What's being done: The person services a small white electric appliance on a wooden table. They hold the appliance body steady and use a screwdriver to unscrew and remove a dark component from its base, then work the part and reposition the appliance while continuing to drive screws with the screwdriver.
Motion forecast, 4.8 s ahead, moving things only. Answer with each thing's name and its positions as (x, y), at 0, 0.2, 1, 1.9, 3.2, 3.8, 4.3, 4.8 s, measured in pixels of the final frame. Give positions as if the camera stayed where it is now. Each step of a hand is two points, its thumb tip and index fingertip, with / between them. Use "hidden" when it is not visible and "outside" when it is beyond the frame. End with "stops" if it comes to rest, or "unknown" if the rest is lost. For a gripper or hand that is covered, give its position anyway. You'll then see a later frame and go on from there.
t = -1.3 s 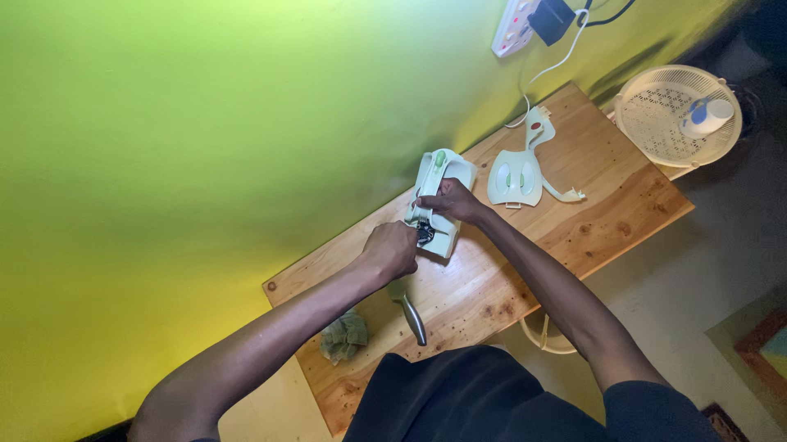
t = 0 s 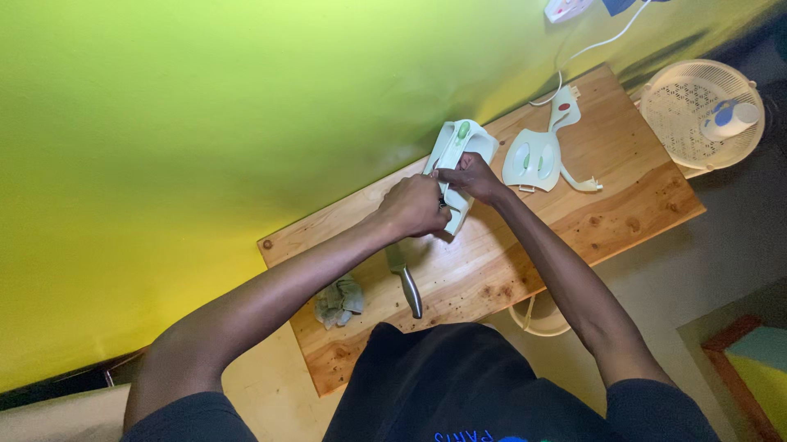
left hand: (441, 215)/(427, 210) (429, 203)/(415, 206) (454, 208)/(431, 214) (454, 212)/(444, 211) (446, 217)/(443, 211) (450, 227)/(442, 226) (447, 220)/(437, 220) (445, 216)/(452, 208)
right hand: (431, 171)/(430, 170) (432, 172)/(431, 170) (454, 158)/(449, 162) (455, 155)/(452, 162) (448, 160)/(445, 166) (445, 163)/(441, 167) (443, 161)/(438, 165) (437, 155)/(433, 160)

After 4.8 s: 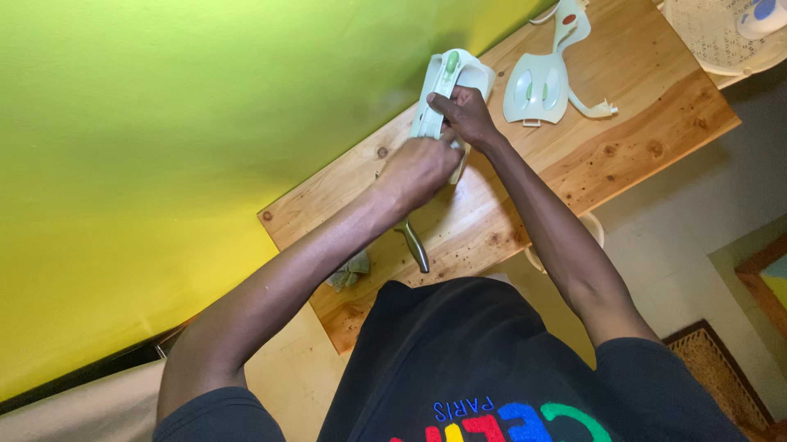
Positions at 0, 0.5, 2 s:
left hand: (438, 160)/(445, 150) (417, 159)/(412, 162) (431, 167)/(421, 165)

